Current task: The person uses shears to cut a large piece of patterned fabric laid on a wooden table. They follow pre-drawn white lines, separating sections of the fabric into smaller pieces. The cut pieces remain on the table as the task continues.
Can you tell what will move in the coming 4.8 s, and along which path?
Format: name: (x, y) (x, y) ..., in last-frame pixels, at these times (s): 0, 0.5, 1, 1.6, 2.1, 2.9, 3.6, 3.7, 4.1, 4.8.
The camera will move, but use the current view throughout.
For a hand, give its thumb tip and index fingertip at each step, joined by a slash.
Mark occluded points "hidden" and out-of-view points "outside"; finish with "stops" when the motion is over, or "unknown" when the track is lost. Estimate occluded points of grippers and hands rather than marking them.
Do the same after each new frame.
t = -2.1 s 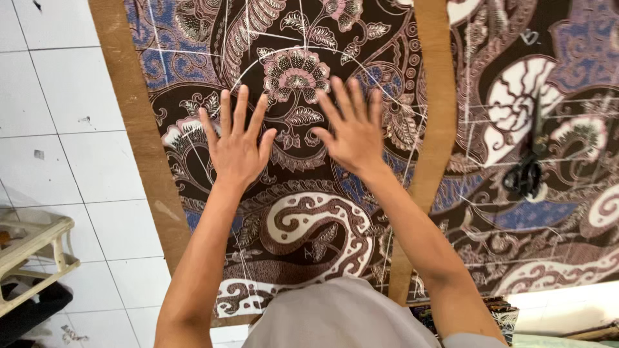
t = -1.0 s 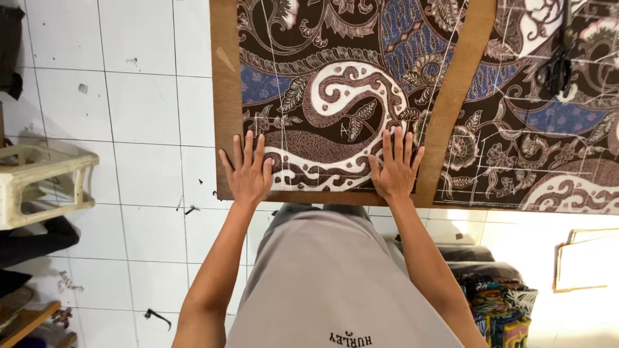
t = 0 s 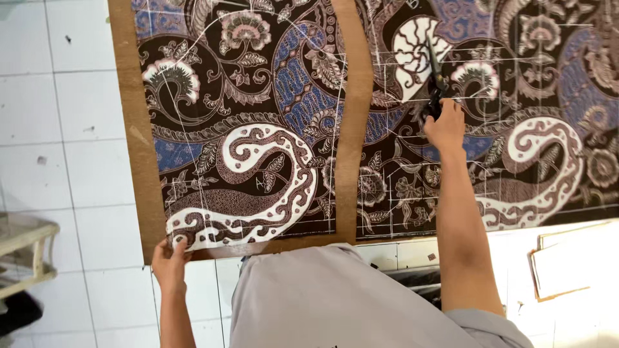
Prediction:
black tailor's shears: (435, 85) (432, 110) (362, 244) (332, 259) (331, 252) (334, 243) (335, 219) (336, 220) (337, 211) (338, 187)
left hand: (185, 244)/(177, 243) (184, 252)/(185, 261) (314, 214)/(321, 192) (326, 214)/(340, 195) (325, 214)/(339, 195) (325, 195)/(333, 173) stops
right hand: (430, 119)/(444, 104) (421, 121)/(427, 125) (366, 249)/(354, 253) (324, 282)/(329, 290) (320, 274)/(326, 285) (321, 263)/(329, 283) (322, 235)/(326, 253) (322, 235)/(328, 253) (323, 223)/(330, 243) (325, 199)/(329, 219)

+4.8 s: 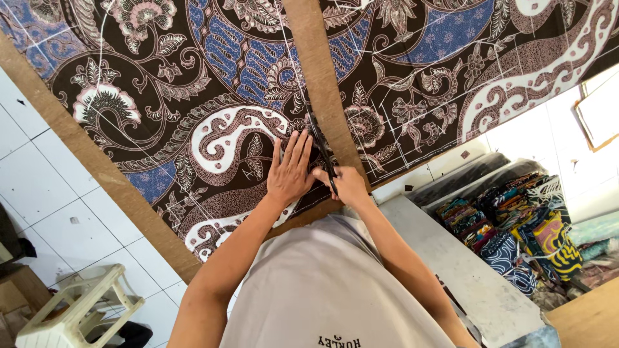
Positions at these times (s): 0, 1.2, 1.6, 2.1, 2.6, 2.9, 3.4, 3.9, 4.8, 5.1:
black tailor's shears: (324, 155) (312, 111) (308, 100) (311, 101) (299, 77) (295, 52) (295, 47) (413, 153) (328, 181) (312, 222)
left hand: (317, 168)/(309, 137) (321, 166)/(309, 137) (322, 164)/(309, 137) (327, 169)/(326, 152) (329, 170)/(335, 148) (329, 171)/(336, 149) (332, 171)/(337, 149) (394, 234)/(396, 206) (239, 275)/(222, 278) (234, 255)/(227, 256)
right hand: (317, 173)/(330, 189) (303, 131)/(317, 150) (298, 117)/(311, 138) (303, 118)/(316, 139) (287, 87)/(302, 109) (282, 68)/(297, 92) (282, 64)/(298, 83) (396, 171)/(402, 184) (336, 211)/(355, 212) (320, 246)/(333, 247)

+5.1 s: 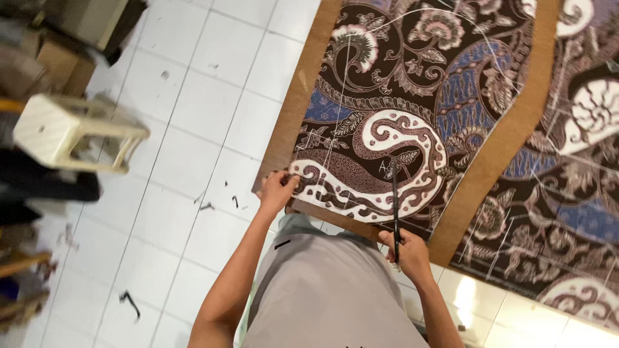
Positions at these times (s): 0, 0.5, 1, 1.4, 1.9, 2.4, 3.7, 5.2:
black tailor's shears: (396, 213) (336, 265) (322, 232) (323, 232) (329, 217) (334, 194) (343, 173) (345, 109)
left hand: (297, 182)/(287, 179) (309, 194)/(305, 204) (316, 198)/(312, 208) (320, 201)/(316, 210) (322, 200)/(319, 209) (323, 202)/(322, 212) (316, 187)/(326, 167) (314, 182)/(324, 161)
right hand: (383, 234)/(388, 246) (324, 287)/(332, 300) (309, 254)/(306, 263) (309, 250)/(309, 264) (317, 230)/(318, 247) (325, 204)/(325, 223) (334, 182)/(334, 201) (335, 113)/(338, 135)

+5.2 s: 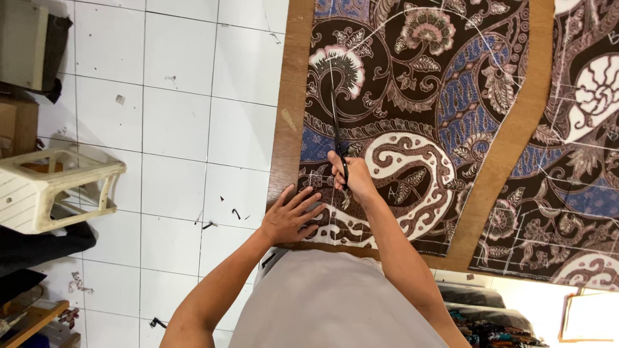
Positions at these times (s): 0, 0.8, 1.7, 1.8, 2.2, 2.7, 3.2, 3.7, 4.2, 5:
black tailor's shears: (339, 143) (336, 103) (333, 64) (335, 65) (369, 179) (364, 146) (371, 60) (475, 182) (512, 192) (432, 182)
large batik fabric panel: (411, 111) (411, 111) (411, 111) (411, 111) (411, 111) (411, 111) (411, 111) (411, 111) (478, 102) (483, 136)
left hand: (317, 226)/(325, 204) (318, 223)/(325, 201) (317, 223)/(326, 200) (318, 223)/(327, 200) (322, 218)/(329, 195) (324, 219)/(329, 195) (350, 234)/(354, 210) (357, 220)/(359, 202) (357, 245)/(358, 227) (372, 197)/(355, 178)
right hand: (329, 151)/(335, 172) (328, 115)/(333, 139) (323, 69)/(335, 95) (324, 76)/(339, 98) (359, 196)/(371, 207) (358, 152)/(365, 173) (361, 70)/(374, 91) (455, 207)/(482, 211) (489, 218)/(521, 225) (453, 202)/(469, 197)

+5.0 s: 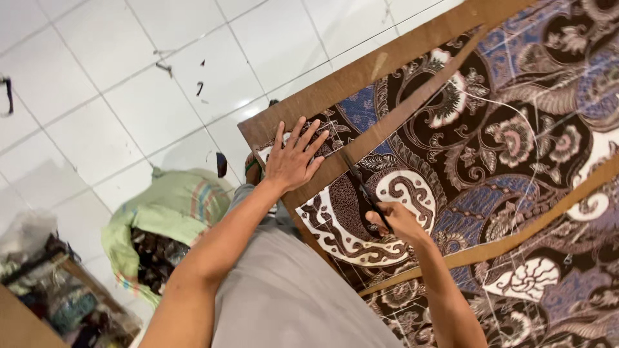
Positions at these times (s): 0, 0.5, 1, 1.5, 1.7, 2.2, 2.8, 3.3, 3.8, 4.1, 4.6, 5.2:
black tailor's shears: (367, 191) (368, 184) (361, 174) (358, 166) (373, 190) (400, 214) (399, 201) (344, 233) (281, 217) (261, 202) (275, 191) (282, 188)
small rectangular batik piece: hidden hidden hidden (310, 132) (318, 138) (354, 155) (354, 155) (337, 162) (355, 131) (364, 122) (367, 127) (369, 140)
long tapered batik offcut: hidden hidden hidden (399, 93) (399, 93) (373, 62) hidden hidden hidden hidden hidden hidden
left hand: (323, 159)/(327, 132) (328, 164)/(332, 135) (326, 165)/(330, 136) (327, 164)/(331, 135) (338, 155)/(338, 124) (321, 67)/(330, 55) (181, 230)/(156, 215) (299, 171)/(320, 159) (304, 149)/(326, 138) (299, 149)/(325, 141) (300, 148)/(325, 139) (302, 143)/(327, 128)
right hand: (371, 215)/(376, 223) (369, 203)/(379, 215) (359, 192)/(370, 206) (353, 184)/(361, 196) (369, 207)/(372, 216) (387, 232)/(386, 245) (387, 227)/(387, 234) (331, 245)/(331, 256) (261, 226)/(259, 242) (242, 216)/(237, 227) (257, 198)/(251, 213) (263, 194)/(256, 209)

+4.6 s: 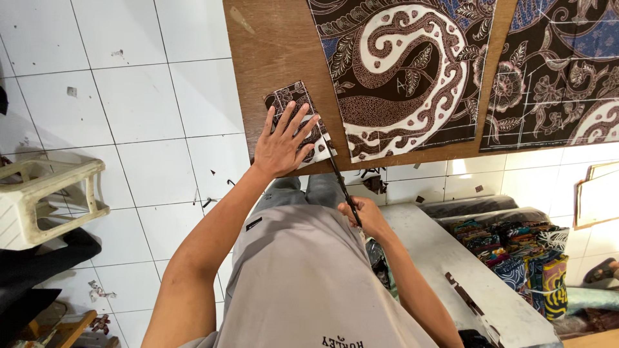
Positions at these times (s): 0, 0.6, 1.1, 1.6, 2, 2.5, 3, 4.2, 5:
black tailor's shears: (342, 184) (343, 177) (337, 166) (334, 154) (330, 147) (352, 153) (352, 182) (335, 167) (337, 154)
small rectangular batik piece: (300, 125) (317, 124) (313, 117) (308, 114) (301, 112) (301, 116) (293, 115) (280, 106) (275, 111)
left hand: (314, 145)/(317, 116) (310, 140)/(307, 106) (311, 141)/(308, 106) (311, 142)/(309, 106) (310, 141)/(308, 106) (305, 137)/(293, 105) (299, 136)/(296, 108) (306, 129)/(306, 98) (305, 128)/(296, 93)
right hand: (339, 205)/(349, 216) (338, 198)/(348, 211) (331, 184)/(344, 199) (327, 173)/(340, 189) (320, 160)/(333, 175) (338, 172)/(352, 187) (345, 207)/(359, 218) (329, 183)/(343, 199) (328, 173)/(339, 187)

